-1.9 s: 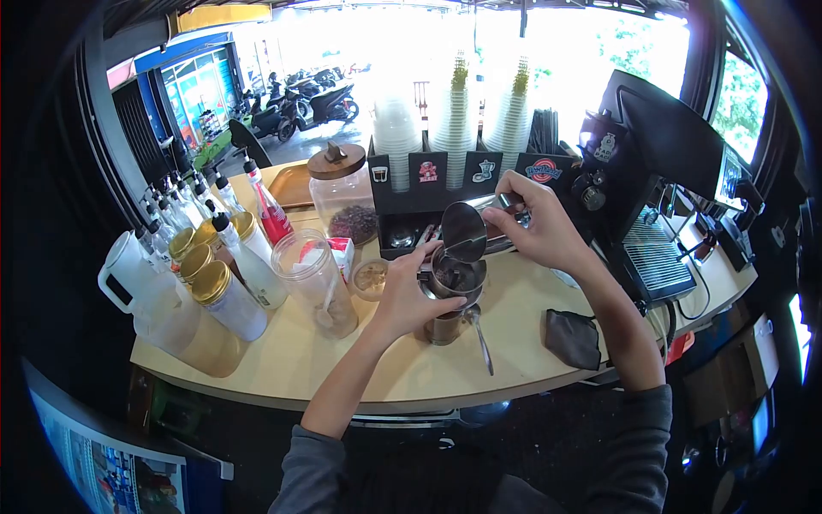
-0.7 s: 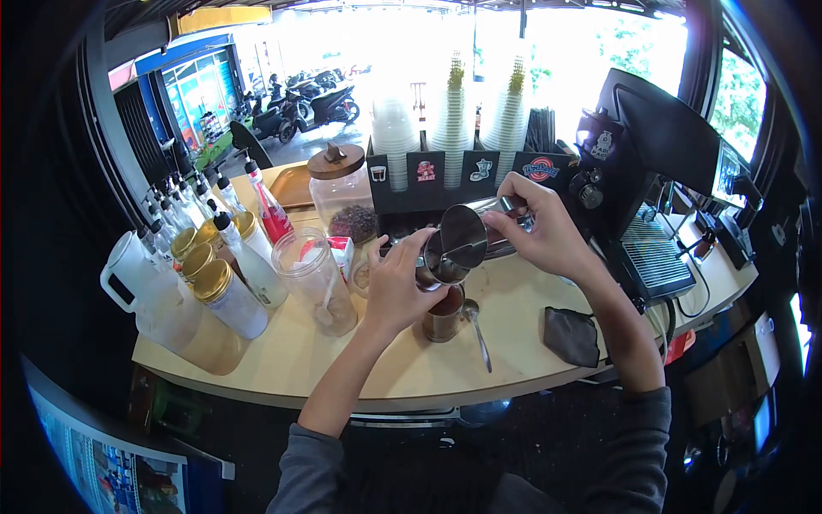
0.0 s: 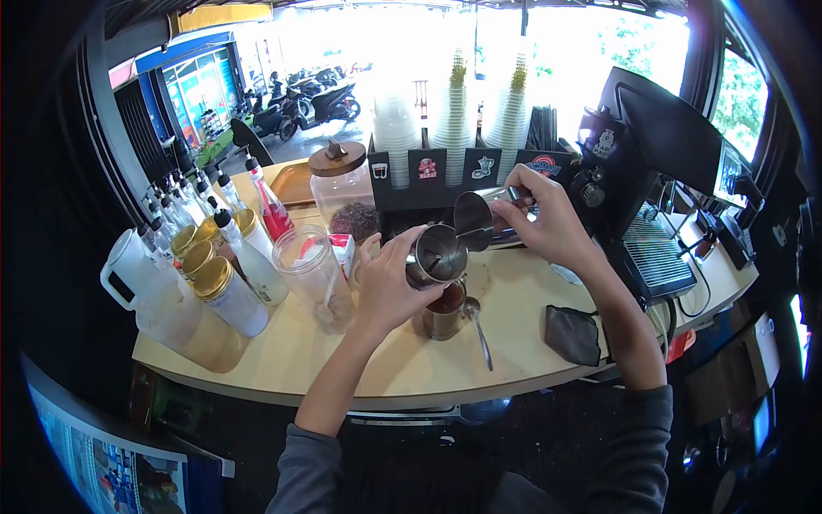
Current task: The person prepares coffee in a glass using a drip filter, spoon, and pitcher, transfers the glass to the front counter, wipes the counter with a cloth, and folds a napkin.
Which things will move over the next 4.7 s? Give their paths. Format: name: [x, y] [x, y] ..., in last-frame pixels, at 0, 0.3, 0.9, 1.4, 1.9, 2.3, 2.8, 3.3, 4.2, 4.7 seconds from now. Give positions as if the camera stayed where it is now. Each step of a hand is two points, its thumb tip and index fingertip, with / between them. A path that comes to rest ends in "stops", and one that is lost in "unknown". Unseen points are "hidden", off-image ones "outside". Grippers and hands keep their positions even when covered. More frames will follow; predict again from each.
metal drip coffee filter: [437, 257] [437, 260] [437, 258] [437, 251] [444, 258] [443, 271] [445, 283] stops
steel pitcher: [488, 218] [480, 213] [511, 221] [522, 284] [514, 294] [515, 295] [512, 294] [503, 292] stops
clear plastic jar: [315, 279] [315, 279] [315, 279] [315, 279] [315, 279] [315, 279] [315, 279] [315, 279] [321, 283] [331, 289]
left hand: [444, 283]/[424, 225] [446, 285]/[425, 226] [447, 286]/[421, 228] [450, 274]/[419, 219] [459, 279]/[423, 228] [455, 288]/[422, 241] [459, 304]/[425, 256] [404, 305]/[362, 254] [337, 323]/[304, 276] [338, 325]/[308, 276]
right hand: [496, 201]/[517, 194] [488, 196]/[510, 188] [530, 193]/[542, 201] [542, 262]/[546, 270] [536, 282]/[540, 293] [535, 284]/[538, 295] [532, 286]/[535, 298] [546, 275]/[557, 266] [327, 288]/[326, 281] [339, 300]/[331, 300]

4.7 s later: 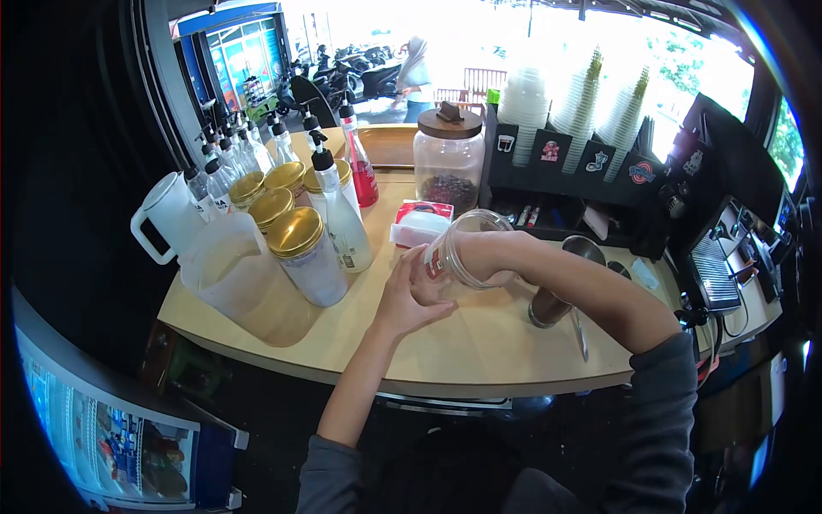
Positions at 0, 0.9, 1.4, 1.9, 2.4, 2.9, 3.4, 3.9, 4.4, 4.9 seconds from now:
clear plastic jar: [455, 261] [451, 256] [444, 256] [429, 254] stops
white plastic spoon: hidden [467, 261] [483, 227] [585, 233] [601, 255] [604, 263] [592, 268] [579, 272] [478, 201] [430, 226]
left hand: [451, 303]/[425, 242] [453, 304]/[424, 245] [453, 310]/[422, 252] [453, 309]/[431, 264] [461, 305]/[444, 267] [461, 303]/[445, 268] [456, 310]/[436, 263] [458, 308]/[439, 262] [451, 308]/[421, 256] [443, 299]/[408, 248]
right hand: [466, 274]/[453, 273] [489, 259]/[473, 259] [532, 227]/[520, 228] [633, 237]/[624, 229] [638, 260]/[634, 247] [645, 268]/[639, 256] [638, 278]/[635, 265] [624, 282]/[617, 267] [552, 210]/[538, 196] [441, 201]/[435, 197]

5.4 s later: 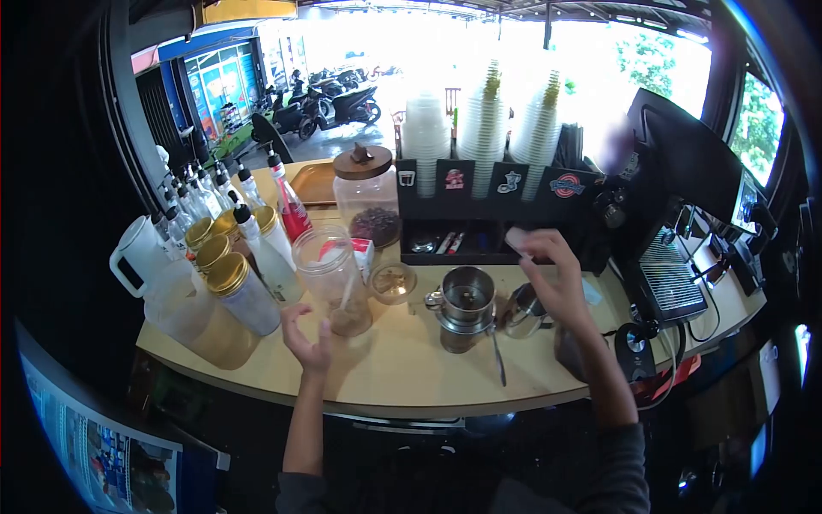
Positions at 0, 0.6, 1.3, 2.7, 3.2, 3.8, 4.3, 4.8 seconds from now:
steel pitcher: [523, 310] [525, 311] [536, 293] [506, 257] [502, 256] [509, 255] [509, 245] [494, 242]
left hand: [334, 317]/[306, 298] [474, 321]/[454, 268] stops
right hand: [525, 261]/[524, 244] [548, 308]/[547, 313] [565, 286]/[572, 291] [514, 236]/[533, 234] [510, 233]/[531, 231] [517, 234]/[537, 231] [516, 223]/[534, 220] [500, 221]/[522, 217]

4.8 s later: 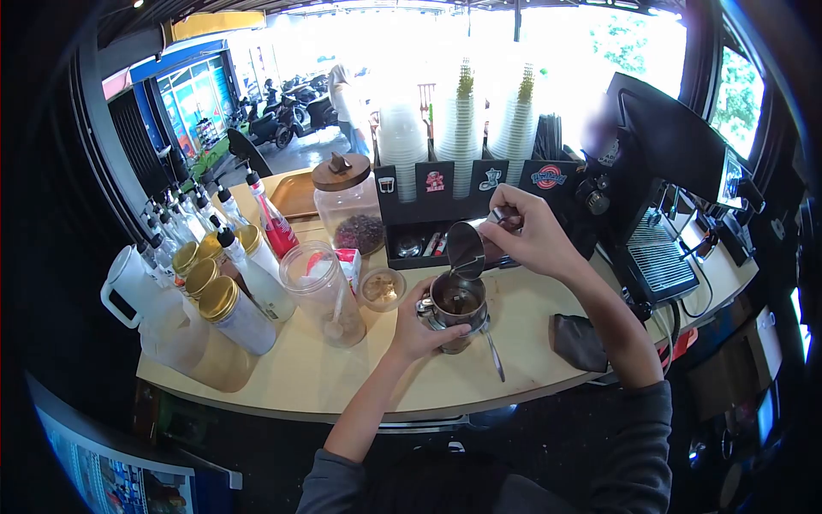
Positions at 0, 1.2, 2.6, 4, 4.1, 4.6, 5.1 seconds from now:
metal drip coffee filter: [457, 299] [454, 276] [461, 284] [463, 283] stops
steel pitcher: [479, 245] [513, 243] [539, 326] stops
metal spoon: [495, 355] [495, 355] [502, 345] [506, 312] [526, 305] [522, 294] [521, 287]
left hand: [467, 327]/[446, 278] [466, 298]/[442, 244] [473, 303]/[450, 251] [464, 316]/[454, 251] [461, 316]/[454, 250] [463, 314]/[465, 250] [462, 312]/[461, 249]
right hand: [483, 225]/[505, 219] [522, 212]/[540, 212] [509, 355]/[495, 344] [509, 327]/[489, 314] [509, 313]/[498, 296] [517, 288]/[505, 282] [510, 276]/[496, 276]

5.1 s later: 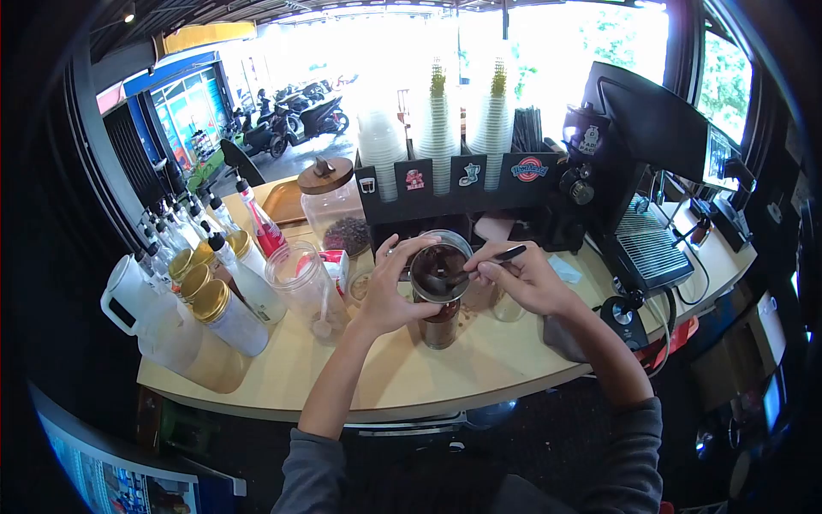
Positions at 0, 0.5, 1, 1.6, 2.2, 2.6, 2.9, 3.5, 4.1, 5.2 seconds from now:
metal spoon: [477, 266] [477, 264] [479, 259] [471, 257] [469, 254] [466, 263] [461, 263] [457, 248] [468, 249] [483, 278]
right hand: [481, 263]/[467, 264] [478, 264]/[469, 265] [475, 262]/[467, 262] [468, 254]/[462, 249] [464, 253]/[460, 252] [461, 261]/[459, 257] [457, 261]/[456, 262] [452, 251]/[449, 246] [457, 250]/[450, 250] [477, 284]/[471, 265]

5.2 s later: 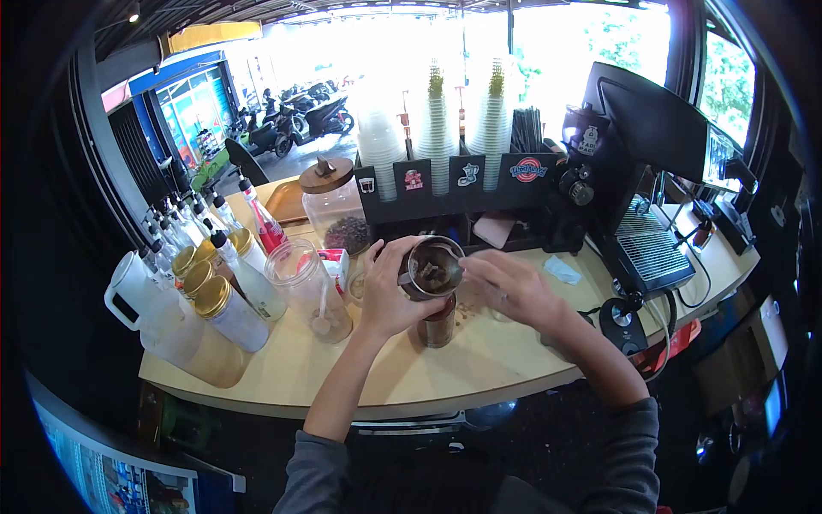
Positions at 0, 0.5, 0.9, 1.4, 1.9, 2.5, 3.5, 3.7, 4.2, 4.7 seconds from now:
metal spoon: [470, 275] [481, 276] [476, 285] [478, 272] [477, 270] [479, 255] [467, 240] [472, 236] [475, 255] [478, 251]
left hand: [441, 295]/[422, 238] [445, 292]/[415, 238] [452, 293]/[423, 242] [453, 295]/[426, 245] [449, 296]/[420, 243] [449, 297]/[419, 242] [455, 301]/[434, 251] [455, 301]/[430, 251] [446, 300]/[419, 246] [447, 300]/[420, 246]
right hand: [470, 283]/[463, 263] [471, 278]/[472, 265] [467, 279]/[469, 268] [469, 270]/[473, 258] [471, 268]/[472, 258] [473, 257]/[476, 249] [461, 230]/[467, 227] [463, 231]/[468, 223] [462, 248]/[468, 262] [465, 239]/[469, 260]

